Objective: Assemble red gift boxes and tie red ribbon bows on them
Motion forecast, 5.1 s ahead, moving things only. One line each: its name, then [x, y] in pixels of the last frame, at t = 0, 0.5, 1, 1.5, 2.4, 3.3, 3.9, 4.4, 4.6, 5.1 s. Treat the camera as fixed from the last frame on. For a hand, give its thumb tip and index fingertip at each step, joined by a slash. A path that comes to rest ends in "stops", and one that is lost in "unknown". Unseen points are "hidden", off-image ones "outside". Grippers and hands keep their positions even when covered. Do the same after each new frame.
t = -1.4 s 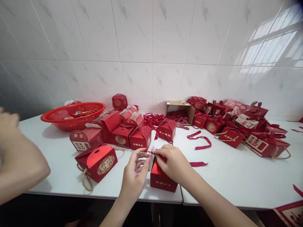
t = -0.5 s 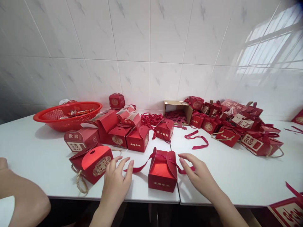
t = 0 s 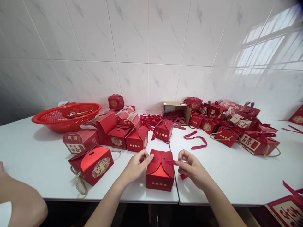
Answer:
red satin ribbon: [162, 161] [161, 160] [161, 159] [161, 155] [168, 125] [164, 145] [161, 159] stops
left hand: [154, 155]/[148, 162] [147, 154]/[141, 162] [141, 160]/[144, 161] [129, 131]/[133, 129] [167, 124]/[169, 133] [133, 149]/[132, 143] [143, 159]/[141, 157] [154, 157]/[150, 152] [155, 158]/[150, 158] [149, 173]/[147, 178]
right hand: [176, 161]/[180, 160] [177, 158]/[180, 163] [183, 165]/[177, 173] [196, 141]/[194, 137] [165, 122]/[161, 123] [203, 144]/[198, 139] [184, 161]/[180, 152] [171, 154]/[166, 150] [169, 156]/[168, 149] [182, 160]/[186, 169]

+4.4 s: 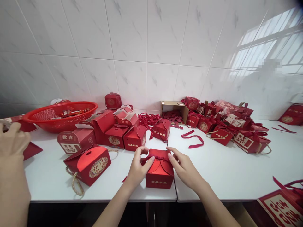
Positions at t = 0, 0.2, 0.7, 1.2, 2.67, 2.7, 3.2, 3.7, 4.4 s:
small red gift box with gold lettering: [160, 169] [161, 169] [161, 171] [161, 179] [158, 175] [158, 175] [158, 175] [190, 149] [202, 130]
red satin ribbon: [160, 159] [161, 160] [160, 161] [161, 161] [158, 164] [158, 164] [158, 164] [192, 139] [203, 123]
red gift box with gold rope handle: [89, 164] [89, 164] [89, 164] [89, 164] [89, 164] [89, 164] [89, 164] [89, 165] [138, 176]
left hand: [152, 156]/[149, 152] [154, 157]/[149, 157] [149, 172]/[146, 177] [156, 164]/[164, 163] [150, 161]/[143, 167] [149, 161]/[143, 167] [146, 161]/[144, 165] [93, 153]/[74, 144] [133, 169]/[131, 155]
right hand: [170, 153]/[165, 149] [168, 155]/[166, 148] [180, 159]/[185, 167] [158, 165]/[157, 168] [177, 166]/[178, 166] [177, 166]/[178, 167] [173, 170]/[170, 161] [191, 155]/[211, 137] [173, 160]/[171, 152]

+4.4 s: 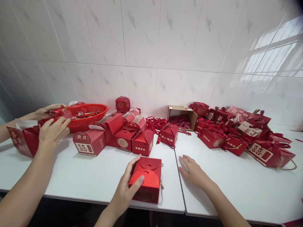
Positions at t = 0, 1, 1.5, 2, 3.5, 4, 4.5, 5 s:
red gift box with gold rope handle: [147, 180] [150, 181] [151, 181] [163, 178] [165, 181] [164, 179] [163, 178] [168, 183]
red satin ribbon: [158, 137] [159, 138] [176, 150] [207, 187] [195, 197] [188, 179] [209, 175] [164, 165]
left hand: [142, 172]/[140, 158] [143, 178]/[143, 160] [145, 176]/[143, 160] [146, 178]/[145, 160] [163, 159]/[168, 161] [161, 155]/[164, 148] [151, 156]/[152, 156] [152, 162]/[149, 158]
right hand: [181, 167]/[179, 158] [155, 148]/[156, 144] [199, 154]/[199, 157] [195, 169]/[195, 172] [173, 163]/[172, 159] [182, 151]/[180, 154] [272, 157]/[255, 150] [159, 160]/[163, 158]

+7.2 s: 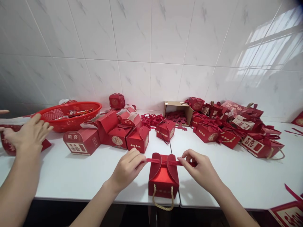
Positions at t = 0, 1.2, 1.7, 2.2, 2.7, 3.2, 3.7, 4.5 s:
red satin ribbon: [164, 162] [164, 163] [164, 158] [164, 159] [168, 126] [162, 133] [165, 150] [160, 163]
left hand: [145, 160]/[145, 166] [127, 153]/[130, 146] [127, 130]/[131, 126] [127, 122]/[131, 123] [171, 126]/[167, 137] [155, 124]/[160, 140] [127, 154]/[129, 147] [154, 161]/[155, 157]
right hand: [180, 158]/[183, 162] [196, 161]/[194, 162] [207, 144]/[210, 144] [191, 119]/[190, 119] [169, 129]/[166, 130] [177, 136]/[166, 140] [212, 152]/[210, 150] [167, 175]/[164, 155]

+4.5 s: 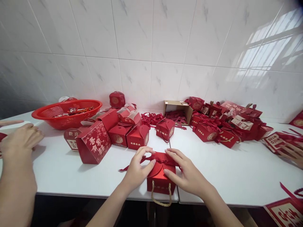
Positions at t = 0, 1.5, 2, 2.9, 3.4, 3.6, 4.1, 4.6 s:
red gift box with gold rope handle: [161, 173] [165, 189] [166, 178] [168, 175] [167, 174] [167, 174] [167, 174] [169, 176]
red satin ribbon: [160, 160] [163, 166] [165, 163] [167, 160] [165, 163] [165, 164] [165, 163] [169, 166]
left hand: [153, 159]/[155, 155] [161, 163]/[166, 169] [158, 165]/[167, 166] [157, 161]/[160, 163] [158, 155]/[155, 163] [160, 156]/[154, 161] [154, 157]/[149, 160] [159, 161]/[158, 156]
right hand: [166, 172]/[163, 153] [168, 166]/[167, 173] [168, 167]/[166, 171] [176, 165]/[175, 167] [182, 161]/[182, 163] [183, 162]/[183, 163] [185, 167]/[186, 161] [178, 193]/[176, 157]

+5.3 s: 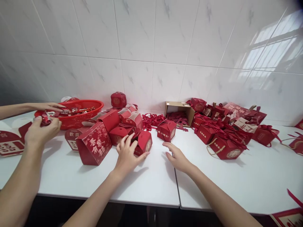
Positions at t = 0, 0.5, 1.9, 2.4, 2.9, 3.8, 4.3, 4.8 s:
small red gift box with gold emblem: [143, 143] [140, 175] [153, 164] [153, 164] [153, 164] [155, 165] stops
red satin ribbon: hidden [148, 129] [157, 185] [184, 195] [228, 213] [175, 179] [174, 180] [174, 182]
left hand: [147, 152]/[140, 146] [134, 185]/[135, 172] [99, 171]/[94, 199] [108, 178]/[95, 200] [135, 173]/[138, 171] [154, 153]/[162, 151] [155, 151]/[160, 153] [157, 153]/[163, 150]
right hand: [167, 152]/[161, 145] [145, 134]/[147, 131] [216, 194]/[234, 206] unknown

